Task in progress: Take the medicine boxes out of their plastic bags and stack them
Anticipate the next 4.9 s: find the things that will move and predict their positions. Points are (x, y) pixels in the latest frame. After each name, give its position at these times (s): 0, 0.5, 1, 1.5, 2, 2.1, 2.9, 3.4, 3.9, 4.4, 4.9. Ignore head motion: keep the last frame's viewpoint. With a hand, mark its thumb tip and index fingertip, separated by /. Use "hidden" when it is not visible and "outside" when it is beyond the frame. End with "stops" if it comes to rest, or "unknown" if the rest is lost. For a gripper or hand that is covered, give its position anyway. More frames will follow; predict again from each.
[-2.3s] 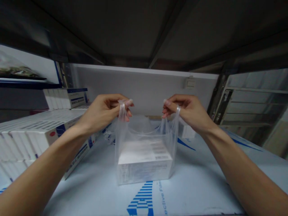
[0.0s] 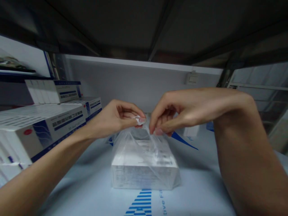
clear plastic bag packed with white medicine boxes: (144, 161) (146, 163) (149, 164) (147, 164) (146, 165) (146, 166) (145, 165) (144, 168) (144, 170) (149, 168) (147, 168)
left hand: (147, 124)/(147, 119) (152, 130)/(149, 120) (148, 109)/(144, 114) (150, 101)/(147, 113) (148, 113)/(141, 124) (148, 113)/(142, 124) (146, 128)/(145, 128) (147, 128)/(148, 124) (158, 139)/(157, 140) (137, 206)/(165, 164) (140, 151)/(158, 146)
right hand: (156, 135)/(152, 137) (153, 126)/(137, 119) (152, 127)/(127, 106) (148, 113)/(143, 101) (157, 136)/(144, 133) (161, 135)/(146, 131) (154, 126)/(143, 120) (150, 125)/(128, 111) (156, 131)/(146, 123) (160, 141)/(152, 133) (163, 136)/(150, 128)

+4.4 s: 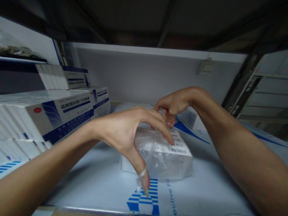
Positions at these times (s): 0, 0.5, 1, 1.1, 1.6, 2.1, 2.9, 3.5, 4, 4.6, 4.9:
clear plastic bag packed with white medicine boxes: (158, 155) (157, 154) (155, 154) (169, 161) (189, 113) (185, 117) (199, 118) (208, 118) (202, 118) stops
left hand: (145, 190)/(176, 151) (148, 135)/(168, 131) (147, 108)/(153, 111) (148, 108)/(153, 110) (162, 131)/(167, 126) (174, 132)/(177, 124) (193, 126)/(187, 107) (197, 121)/(198, 105) (135, 110)/(140, 108) (132, 122)/(133, 120) (133, 120)/(134, 116)
right hand: (169, 129)/(160, 122) (173, 125)/(158, 117) (173, 169)/(142, 128) (187, 168)/(152, 125) (182, 102)/(189, 93) (177, 103)/(185, 100) (205, 109)/(205, 106) (216, 100)/(217, 96) (152, 109)/(150, 107) (148, 120)/(147, 116) (146, 123)/(144, 120)

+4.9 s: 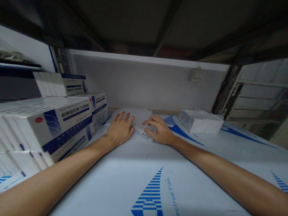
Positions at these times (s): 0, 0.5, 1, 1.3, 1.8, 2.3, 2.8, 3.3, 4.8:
left hand: (132, 126)/(133, 121) (132, 127)/(132, 123) (131, 127)/(129, 126) (132, 123)/(131, 120) (128, 119)/(131, 118) (128, 120)/(130, 119) (132, 124)/(132, 119) (129, 119)/(132, 119) (126, 117)/(128, 117)
right hand: (145, 128)/(143, 126) (148, 125)/(150, 126) (150, 122)/(149, 127) (151, 121)/(150, 124) (156, 123)/(147, 122) (152, 124)/(147, 121) (155, 125)/(147, 118) (153, 125)/(147, 119) (159, 118)/(155, 118)

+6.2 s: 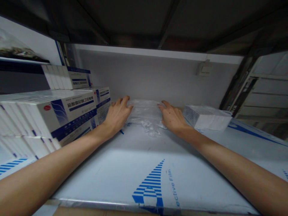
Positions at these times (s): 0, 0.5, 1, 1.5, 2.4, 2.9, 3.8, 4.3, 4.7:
clear plastic bag with handles: (145, 116) (145, 115) (150, 138) (149, 146) (145, 151) stops
bunch of white and blue medicine boxes: (67, 77) (67, 77) (67, 77) (67, 77) (60, 73) (72, 73) (160, 121) (151, 130) (147, 141)
left hand: (124, 109)/(130, 108) (127, 111)/(133, 107) (129, 141)/(139, 125) (141, 146)/(144, 133) (47, 57)/(49, 59) (58, 67)/(50, 49) (108, 116)/(116, 54) (129, 135)/(135, 99) (126, 143)/(131, 113)
right hand: (166, 114)/(158, 106) (164, 115)/(158, 108) (174, 145)/(164, 136) (165, 145)/(158, 134) (92, 100)/(88, 98) (91, 91)/(92, 93) (196, 130)/(177, 93) (173, 143)/(165, 113) (178, 150)/(164, 120)

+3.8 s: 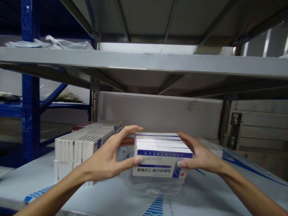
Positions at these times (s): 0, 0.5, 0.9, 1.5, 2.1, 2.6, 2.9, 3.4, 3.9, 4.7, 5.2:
clear plastic bag with handles: (153, 185) (153, 185) (153, 185) (151, 166) (155, 159) (155, 164) (154, 162) (153, 162) (151, 162) (150, 170) (154, 172)
bunch of white and blue medicine boxes: (161, 156) (154, 162) (152, 172) (152, 172) (153, 171) (153, 174) (153, 173) (152, 174) (152, 173) (152, 177) (156, 175)
left hand: (137, 157)/(141, 131) (141, 166)/(145, 140) (138, 172)/(141, 148) (132, 170)/(125, 172) (162, 148)/(163, 141) (167, 154)/(164, 154) (162, 140)/(163, 152) (159, 136)/(164, 142) (160, 147)/(158, 148) (162, 171)/(164, 170) (158, 188)/(161, 191)
right hand: (176, 165)/(168, 140) (169, 173)/(164, 150) (174, 180)/(164, 154) (166, 139)/(165, 136) (169, 141)/(165, 136) (163, 151)/(157, 143) (164, 143)/(164, 137) (161, 145)/(164, 146) (161, 153)/(159, 146) (157, 151)/(156, 139) (158, 152)/(156, 144)

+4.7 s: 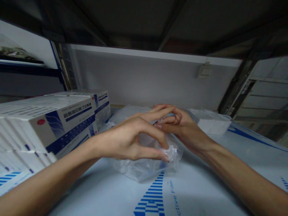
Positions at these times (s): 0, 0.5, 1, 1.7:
clear plastic bag with handles: (146, 157) (152, 157) (146, 160) (190, 113)
bunch of white and blue medicine boxes: (148, 156) (154, 153) (148, 157) (188, 113)
left hand: (167, 158)/(169, 155) (159, 183)/(166, 193) (148, 108)/(152, 116) (176, 123)/(176, 117)
right hand: (157, 127)/(154, 108) (157, 127)/(154, 116) (158, 164)/(142, 135) (189, 107)/(195, 96)

